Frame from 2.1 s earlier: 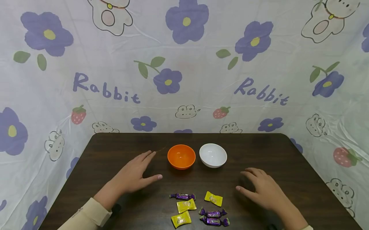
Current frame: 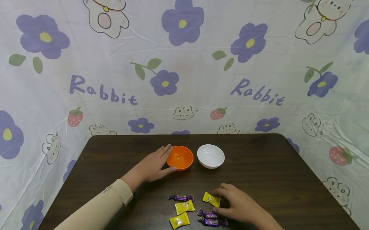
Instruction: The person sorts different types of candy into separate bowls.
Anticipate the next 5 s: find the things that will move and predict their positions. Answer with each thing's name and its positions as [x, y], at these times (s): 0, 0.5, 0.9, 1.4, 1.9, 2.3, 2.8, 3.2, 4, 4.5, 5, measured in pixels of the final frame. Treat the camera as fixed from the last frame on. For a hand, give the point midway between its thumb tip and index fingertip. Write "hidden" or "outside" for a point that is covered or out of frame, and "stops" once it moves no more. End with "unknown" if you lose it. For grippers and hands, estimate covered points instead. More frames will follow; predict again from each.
yellow wrapped candy: [212, 199] [212, 199] [211, 199] [210, 200] [208, 198] [205, 190] [198, 172] [190, 160] [179, 162] stops
right hand: [211, 195] [211, 193] [210, 193] [209, 194] [208, 191] [205, 184] [199, 168] [191, 157] [191, 160] [189, 185] [191, 197]

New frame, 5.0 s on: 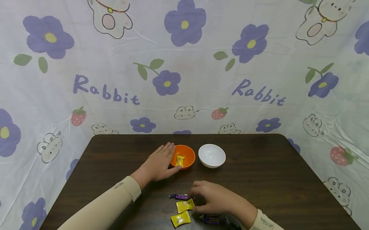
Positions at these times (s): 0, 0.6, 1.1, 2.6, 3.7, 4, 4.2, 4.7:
yellow wrapped candy: [186, 206] [185, 206] [185, 206] [185, 203] [192, 170] [190, 164] [190, 162] [187, 164]
right hand: [192, 196] [190, 201] [188, 199] [187, 197] [194, 167] [193, 162] [192, 159] [190, 156]

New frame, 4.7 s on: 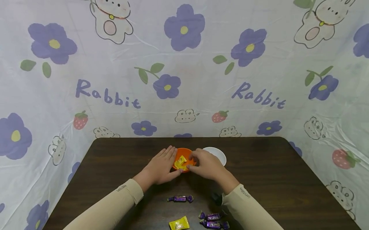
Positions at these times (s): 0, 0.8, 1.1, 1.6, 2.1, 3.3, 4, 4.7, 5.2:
right hand: [191, 159] [188, 181] [187, 189] [186, 200] [185, 206] [183, 213] [180, 216] stops

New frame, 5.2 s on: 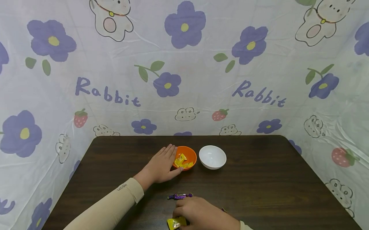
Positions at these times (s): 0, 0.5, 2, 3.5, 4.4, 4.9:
yellow wrapped candy: [177, 223] [180, 213] [195, 164] [186, 159] stops
right hand: [179, 215] [183, 205] [197, 162] [195, 158] [213, 173] [219, 184]

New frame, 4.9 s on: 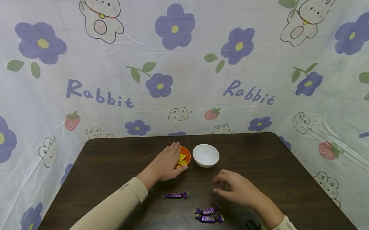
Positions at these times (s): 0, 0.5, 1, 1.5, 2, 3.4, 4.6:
left hand: [187, 152] [192, 151] [196, 150] [199, 148] [201, 148] [203, 150] [203, 151]
right hand: [213, 181] [217, 189] [218, 196] [217, 199] [217, 199] [215, 205] [213, 212]

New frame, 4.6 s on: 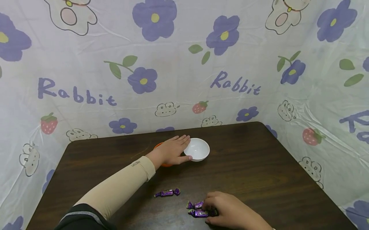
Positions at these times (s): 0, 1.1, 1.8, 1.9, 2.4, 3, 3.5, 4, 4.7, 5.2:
purple wrapped candy: [202, 213] [199, 210] [203, 183] [204, 180] [206, 162] [202, 153] [200, 151] [195, 154] stops
right hand: [204, 207] [202, 203] [206, 179] [206, 176] [207, 160] [205, 152] [203, 150] [203, 150] [205, 156] [205, 162]

